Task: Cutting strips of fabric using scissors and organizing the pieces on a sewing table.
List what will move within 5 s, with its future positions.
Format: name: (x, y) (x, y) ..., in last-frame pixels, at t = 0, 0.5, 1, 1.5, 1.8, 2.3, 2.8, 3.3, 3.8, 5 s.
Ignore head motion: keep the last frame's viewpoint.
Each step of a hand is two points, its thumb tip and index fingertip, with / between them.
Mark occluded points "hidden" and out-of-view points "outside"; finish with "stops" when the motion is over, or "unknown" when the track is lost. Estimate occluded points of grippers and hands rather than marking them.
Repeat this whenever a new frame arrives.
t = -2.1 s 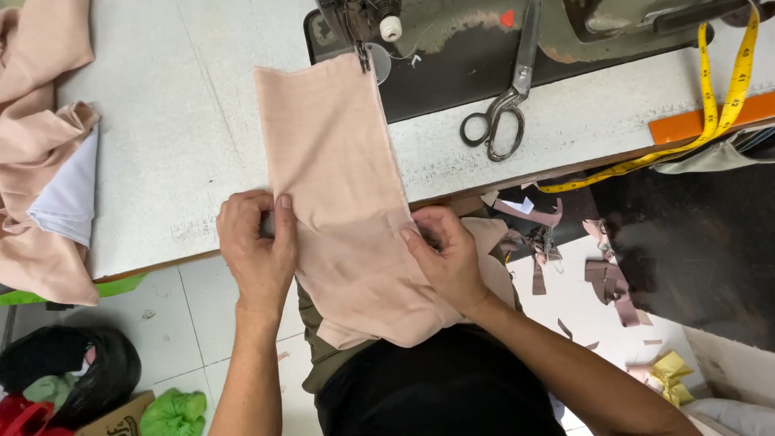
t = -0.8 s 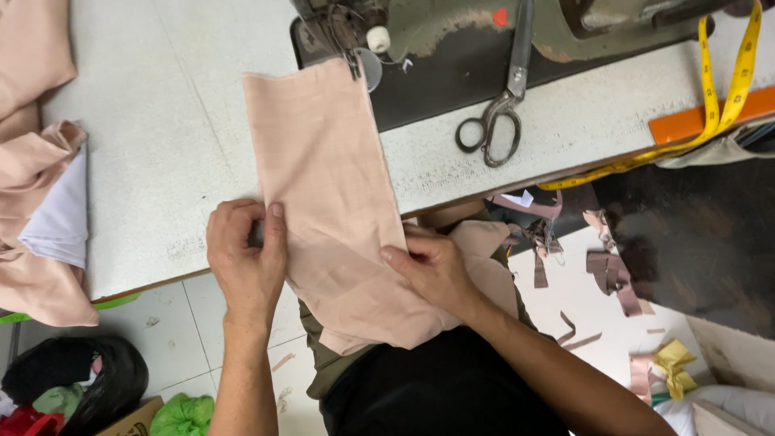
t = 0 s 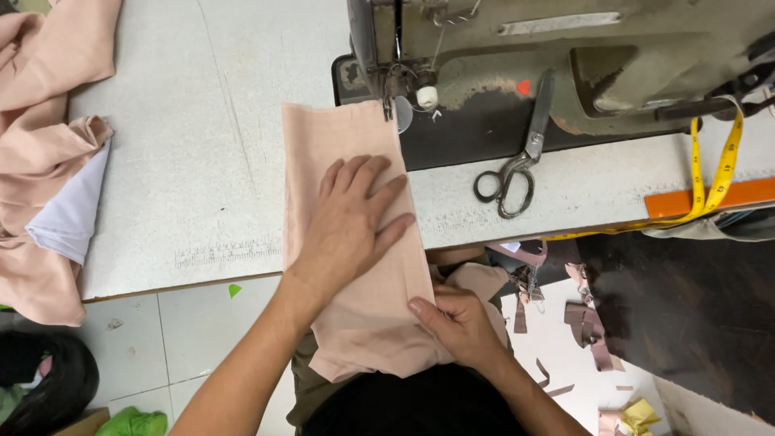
pale pink garment with white pocket lining: (361, 260) (355, 245) (354, 234) (370, 292) (370, 300) (361, 292) (357, 282) (357, 271) (363, 269) (352, 226)
left hand: (413, 217)/(402, 179) (407, 195)/(398, 156) (399, 169)/(392, 131) (373, 216)/(361, 189) (316, 334)/(294, 308) (286, 344)/(300, 374) (279, 296)/(291, 312) (288, 180)/(278, 204) (318, 185)/(308, 162) (401, 176)/(375, 120)
right hand: (413, 304)/(439, 330) (406, 284)/(423, 309) (406, 284)/(429, 311) (422, 419)/(405, 410) (450, 422)/(447, 372) (440, 416)/(438, 419) (425, 435)/outside (417, 427)/(441, 433) (417, 419)/(439, 425) (418, 348)/(434, 356)

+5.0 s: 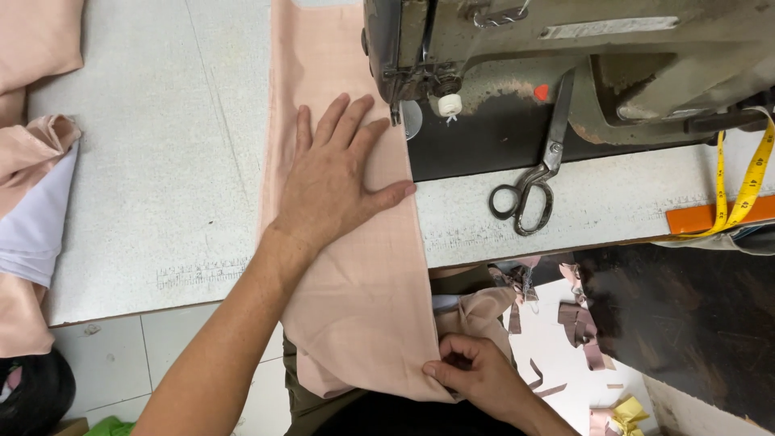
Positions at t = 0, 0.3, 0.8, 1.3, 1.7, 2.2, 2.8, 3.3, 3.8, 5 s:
pale pink garment with white pocket lining: (357, 236) (352, 230) (356, 239) (356, 249) (358, 248) (348, 232) (338, 212) (346, 228) stops
left hand: (414, 186)/(386, 122) (412, 161)/(387, 90) (314, 253)/(278, 228) (268, 259)/(267, 276) (270, 264)/(273, 281) (424, 260)/(396, 198) (417, 217)/(385, 156) (374, 203)/(341, 149) (248, 302)/(265, 279) (248, 200)/(248, 221)
right hand: (425, 365)/(442, 374) (422, 349)/(441, 360) (418, 373)/(438, 386) (417, 396)/(436, 408) (422, 400)/(447, 416) (422, 388)/(435, 401) (420, 347)/(432, 359) (411, 345)/(418, 354) (426, 364)/(422, 359) (424, 362)/(435, 377)

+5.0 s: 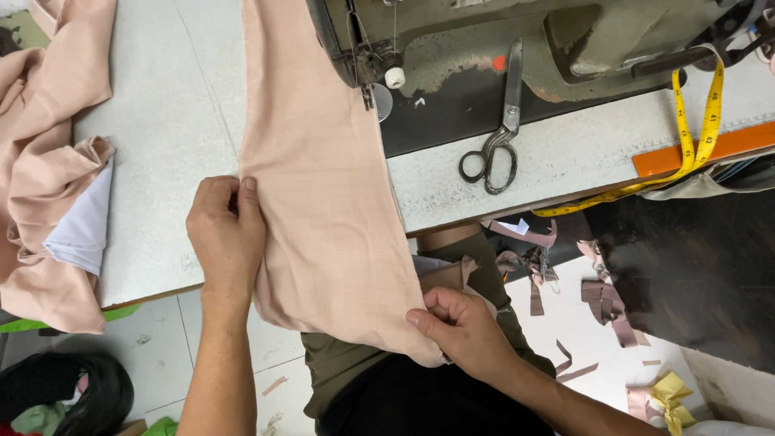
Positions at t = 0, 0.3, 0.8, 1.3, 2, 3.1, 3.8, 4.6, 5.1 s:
pale pink garment with white pocket lining: (327, 200) (333, 196) (316, 189) (317, 175) (314, 185) (317, 168) (317, 164) (308, 173) (286, 178)
left hand: (244, 183)/(245, 202) (265, 174)/(255, 142) (391, 200)/(354, 138) (382, 157)/(350, 96) (390, 186)/(364, 141) (384, 161)/(347, 95) (378, 134)/(344, 69) (307, 205)/(285, 143) (400, 216)/(358, 155)
right hand: (410, 315)/(421, 328) (411, 311)/(419, 324) (418, 307)/(431, 321) (412, 283)/(422, 296) (412, 302)/(445, 319) (408, 275)/(416, 293) (406, 262)/(407, 278) (410, 252)/(419, 276) (420, 255)/(422, 245)

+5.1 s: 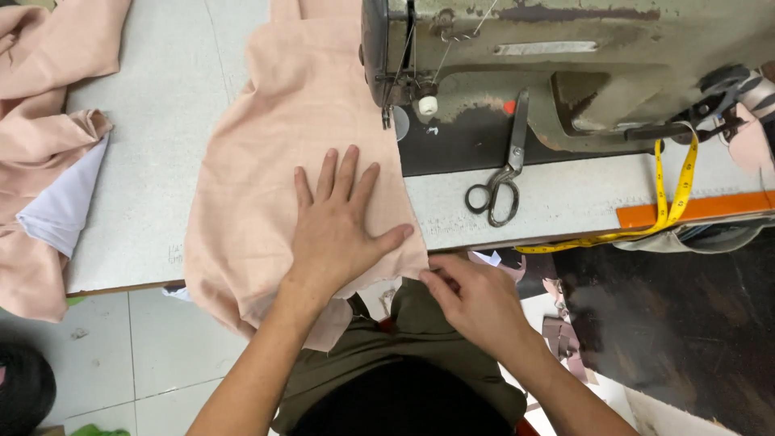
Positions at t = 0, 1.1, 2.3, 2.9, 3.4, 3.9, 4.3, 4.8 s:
pale pink garment with white pocket lining: (303, 182) (300, 183) (295, 164) (300, 157) (299, 163) (299, 163) (300, 159) (297, 156)
large metal scissors: (506, 173) (512, 167) (522, 172) stops
left hand: (410, 233)/(375, 169) (422, 266)/(417, 218) (396, 228)/(385, 170) (396, 204)/(383, 144) (391, 188)/(382, 128) (377, 248)/(393, 222) (379, 248)/(393, 215) (377, 228)/(388, 195)
right hand: (425, 273)/(426, 264) (406, 180)/(396, 169) (393, 234)/(396, 206) (390, 214)/(394, 184) (387, 202)/(391, 169) (411, 242)/(399, 222) (419, 233)/(404, 219) (417, 213)/(403, 200)

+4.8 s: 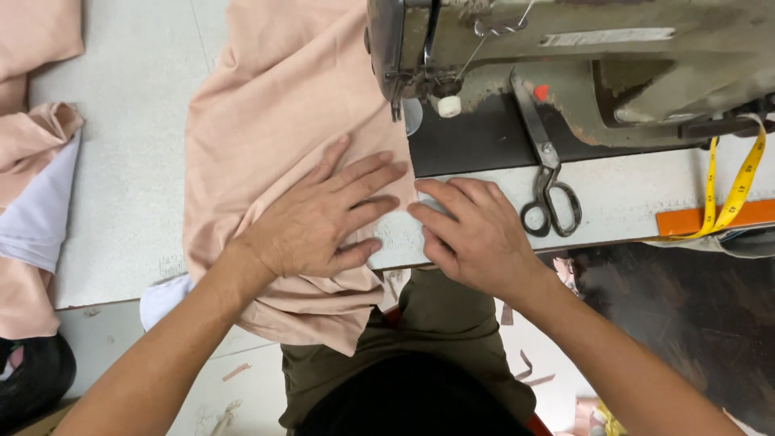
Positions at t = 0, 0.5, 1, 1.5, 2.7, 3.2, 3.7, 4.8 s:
pale pink garment with white pocket lining: (291, 163) (287, 159) (283, 156) (277, 151) (270, 140) (280, 137) (239, 150) (203, 190)
large metal scissors: (549, 172) (549, 172) (549, 172) (549, 172) (549, 172) (549, 172) (549, 172) (367, 192)
left hand: (384, 245)/(397, 205) (386, 243)/(401, 204) (383, 219)/(398, 182) (377, 193)/(394, 157) (373, 148)/(387, 109) (387, 48)/(375, 42) (316, 77)/(308, 71) (248, 111)/(243, 118)
right hand: (429, 226)/(414, 211) (427, 226)/(412, 205) (421, 209)/(410, 185) (420, 192)/(406, 160) (645, 145)/(657, 124) unknown

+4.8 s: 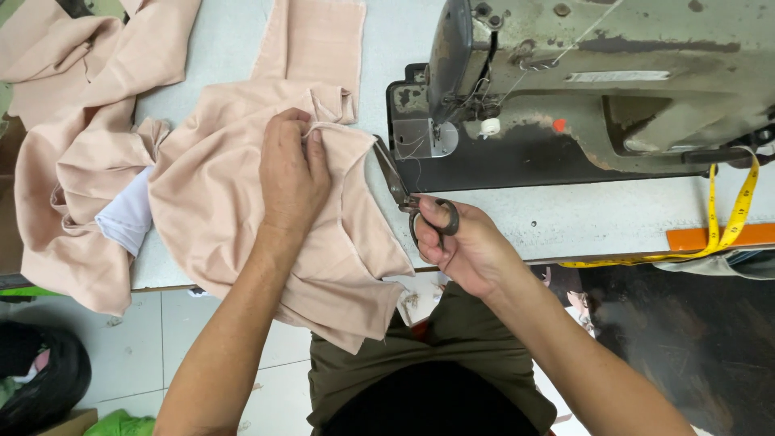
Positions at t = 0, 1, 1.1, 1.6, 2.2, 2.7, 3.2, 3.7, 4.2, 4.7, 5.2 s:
pale pink garment with white pocket lining: (272, 194) (293, 204) (290, 202) (218, 200) (311, 124) (312, 156) (332, 161) (351, 148) (336, 167) (338, 165) (337, 160)
large metal scissors: (409, 202) (564, 196) stops
left hand: (316, 132)/(312, 137) (385, 297)/(363, 243) (360, 299)/(361, 243) outside/(2, 152) (390, 284)/(374, 222) (398, 170)/(397, 144) (430, 180)/(419, 137) (415, 187)/(418, 153) (434, 182)/(437, 169) (415, 178)/(413, 176) (422, 179)/(426, 183)
right hand: (427, 202)/(414, 213) (395, 303)/(393, 297) (384, 294)/(377, 302) (301, 206)/(344, 225) (385, 242)/(366, 204) (424, 260)/(425, 257) (465, 147)/(486, 150) (423, 226)/(430, 204) (429, 225)/(436, 199) (419, 247)/(425, 210) (419, 233)/(433, 194)

